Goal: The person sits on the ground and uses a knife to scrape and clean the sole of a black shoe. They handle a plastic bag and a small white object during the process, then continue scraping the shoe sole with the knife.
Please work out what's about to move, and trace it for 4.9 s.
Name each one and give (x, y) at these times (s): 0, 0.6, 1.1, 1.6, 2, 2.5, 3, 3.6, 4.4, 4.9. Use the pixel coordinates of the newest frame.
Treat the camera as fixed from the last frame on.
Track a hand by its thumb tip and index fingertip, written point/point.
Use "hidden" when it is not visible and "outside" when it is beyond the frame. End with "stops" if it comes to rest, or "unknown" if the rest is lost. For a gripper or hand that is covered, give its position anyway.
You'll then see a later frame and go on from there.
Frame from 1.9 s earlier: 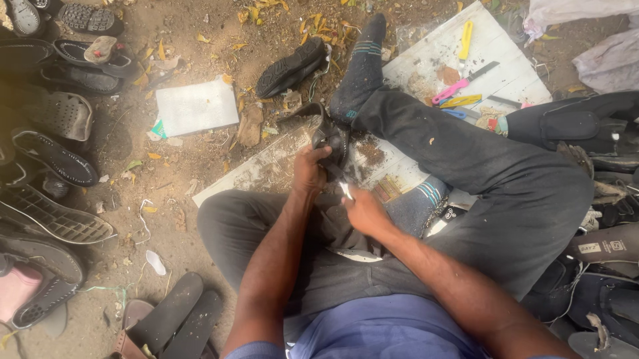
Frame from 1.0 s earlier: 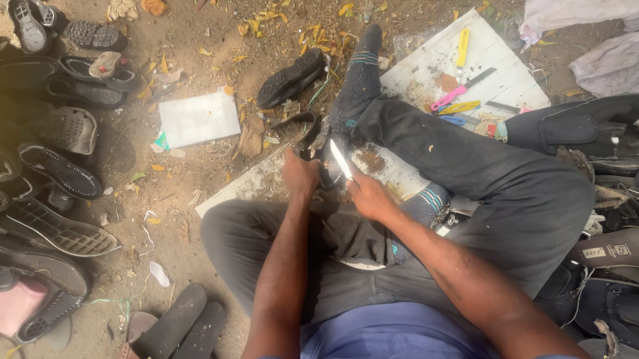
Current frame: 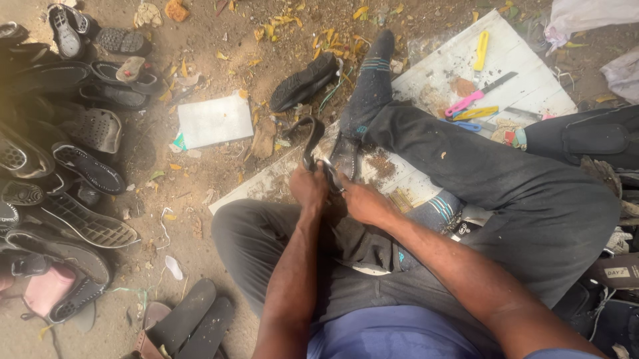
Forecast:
yellow-handled knife: (333, 175) (339, 187) (319, 165) (335, 185) (347, 186) (391, 182) (369, 175) (389, 152) (368, 143) (379, 159)
black shoe upper: (313, 146) (301, 162) (297, 165) (297, 179) (302, 189) (265, 202) hidden hidden hidden hidden
black stitched shoe sole: (344, 160) (344, 160) (344, 160) (344, 160) (344, 160) (344, 160) (344, 160) (326, 162) hidden hidden
shiny black leather shoe: (305, 83) (305, 83) (305, 83) (305, 83) (305, 83) (305, 83) (305, 83) (305, 83) (275, 70) (315, 158)
left hand: (319, 161)/(316, 168) (309, 169)/(306, 170) (308, 172)/(306, 173) (309, 183)/(305, 181) (313, 193)/(312, 190) (279, 212)/(275, 203) (499, 308)/(519, 247) (312, 170)/(318, 176) (277, 75)/(277, 80) (304, 175)/(300, 171)
right hand: (349, 196)/(343, 175) (352, 202)/(345, 180) (326, 178)/(322, 161) (348, 195)/(338, 177) (362, 199)/(349, 180) (412, 202)/(400, 177) (379, 194)/(374, 169) (400, 179)/(398, 151) (375, 167)/(374, 142) (385, 181)/(383, 153)

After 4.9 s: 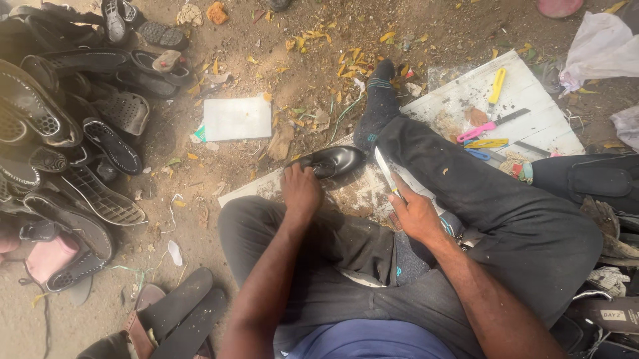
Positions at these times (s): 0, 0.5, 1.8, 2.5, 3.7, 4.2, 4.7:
yellow-handled knife: (387, 174) (381, 192) (332, 145) (342, 163) (342, 170) (339, 193) (355, 200)
shiny black leather shoe: (326, 164) (342, 154) (340, 148) (340, 144) (344, 150) (346, 148) (360, 158)
left hand: (313, 178)/(310, 174) (332, 168)/(332, 161) (332, 164)/(330, 160) (326, 156)/(326, 151) (334, 156)/(331, 157) (330, 154)/(333, 159) (344, 164)/(347, 164)
right hand: (390, 196)/(393, 169) (385, 208)/(385, 184) (342, 175)/(341, 151) (351, 193)/(349, 170) (348, 193)/(351, 171) (338, 207)/(347, 183) (349, 209)/(362, 183)

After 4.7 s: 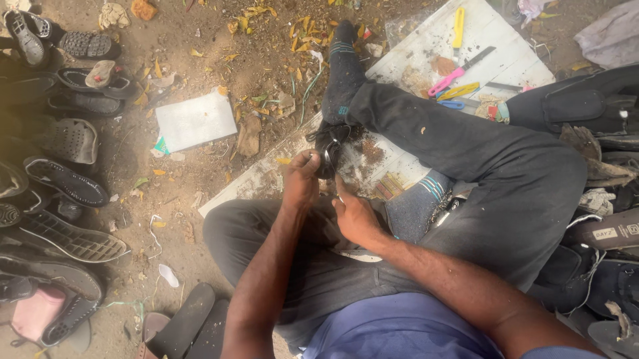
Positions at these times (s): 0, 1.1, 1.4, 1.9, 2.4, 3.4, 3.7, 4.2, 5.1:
yellow-handled knife: (336, 189) (363, 209) (341, 234) (395, 214) (400, 195) (401, 191) (362, 158) (358, 153) (337, 166)
shiny black leather shoe: (330, 147) (354, 149) (356, 153) (354, 153) (354, 154) (303, 138) stops
left hand: (316, 156)/(320, 155) (347, 163)/(349, 161) (343, 159)/(345, 158) (349, 200)/(360, 182) (338, 193)/(354, 182) (351, 135)/(346, 139) (340, 136)/(337, 138) (343, 140)/(336, 143) (329, 132)/(325, 131)
right hand: (333, 200)/(339, 170) (357, 220)/(369, 192) (342, 237)/(345, 208) (399, 236)/(397, 204) (402, 219)/(401, 188) (403, 215)/(403, 184) (365, 173)/(358, 148) (360, 160)/(354, 142) (338, 178)/(342, 159)

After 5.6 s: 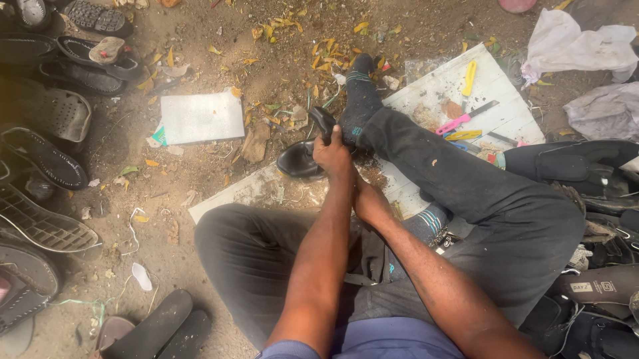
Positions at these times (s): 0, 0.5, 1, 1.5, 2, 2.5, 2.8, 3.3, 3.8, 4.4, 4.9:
yellow-handled knife: (346, 175) (351, 171) (350, 170) (332, 192) (313, 211) (367, 189) (374, 178) (359, 187) (356, 208) (354, 218) (330, 223)
shiny black leather shoe: (313, 153) (325, 146) (320, 139) (327, 135) (332, 145) (335, 147) (332, 135) (344, 152) (344, 157) (347, 159) (351, 165)
left hand: (336, 127)/(336, 129) (345, 157)/(337, 134) (343, 148)/(336, 148) (336, 144)/(333, 148) (342, 134)/(345, 142) (341, 155)/(332, 148) (346, 147)/(333, 139) (347, 147)/(333, 141) (341, 139)/(335, 138) (341, 139)/(335, 138) (336, 144)/(338, 146)
right hand: (349, 184)/(350, 171) (353, 181)/(352, 163) (353, 186)/(355, 168) (332, 207)/(336, 186) (322, 229)/(318, 209) (367, 207)/(366, 189) (374, 203)/(379, 172) (360, 198)/(359, 184) (357, 221)/(359, 198) (352, 231)/(355, 208) (335, 243)/(334, 216)

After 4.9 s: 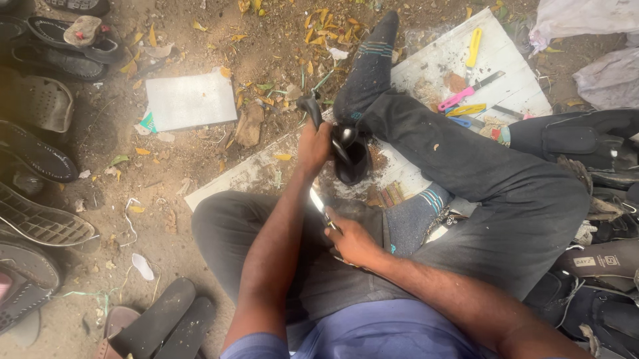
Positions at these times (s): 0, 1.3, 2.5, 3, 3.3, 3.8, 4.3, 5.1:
yellow-handled knife: (323, 209) (343, 197) (332, 131) (330, 172) (328, 199) (348, 164) (356, 158) (371, 147)
shiny black leather shoe: (342, 148) (334, 152) (315, 149) (298, 156) (283, 163) (294, 158) (406, 89) hidden
black sole with white stitching: hidden hidden hidden hidden hidden (340, 159) (338, 154) (334, 147)
left hand: (326, 126)/(329, 128) (353, 170)/(347, 169) (319, 129)/(316, 130) (306, 123)/(301, 134) (269, 126)/(269, 141) (331, 147)/(318, 135) (423, 101)/(404, 85) (324, 153)/(326, 164)
right hand: (328, 230)/(327, 202) (338, 200)/(340, 188) (344, 162)/(345, 140) (336, 176)/(333, 156) (341, 211)/(331, 190) (360, 183)/(354, 162) (372, 187)/(361, 179) (379, 170)/(377, 143)

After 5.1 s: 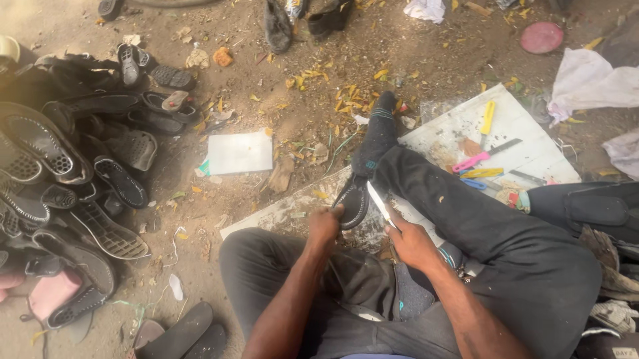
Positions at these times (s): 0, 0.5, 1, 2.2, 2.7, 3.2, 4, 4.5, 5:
yellow-handled knife: (381, 206) (335, 199) hidden (321, 27) (303, 17) (273, 29) (324, 107) (347, 227) (357, 235)
small dusty black shoe: (323, 18) (323, 18) hidden (310, 34) (309, 72) (309, 72) (319, 96) (308, 175) (308, 175)
worn grey shoe: (277, 25) (277, 25) hidden hidden hidden (284, 43) (292, 136) (275, 143) (275, 143)
black sock-like scrap: hidden (290, 4) hidden hidden (263, 20) (268, 30) (276, 46) (276, 46) hidden
left hand: (340, 207)/(341, 217) (245, 148)/(233, 143) (311, 154)/(310, 149) (304, 150)/(307, 149) (294, 146)/(301, 142) (298, 143)/(302, 142) (297, 150)/(300, 154) (193, 221)/(194, 175) outside
right hand: (387, 228)/(387, 204) (338, 212)/(341, 188) unknown

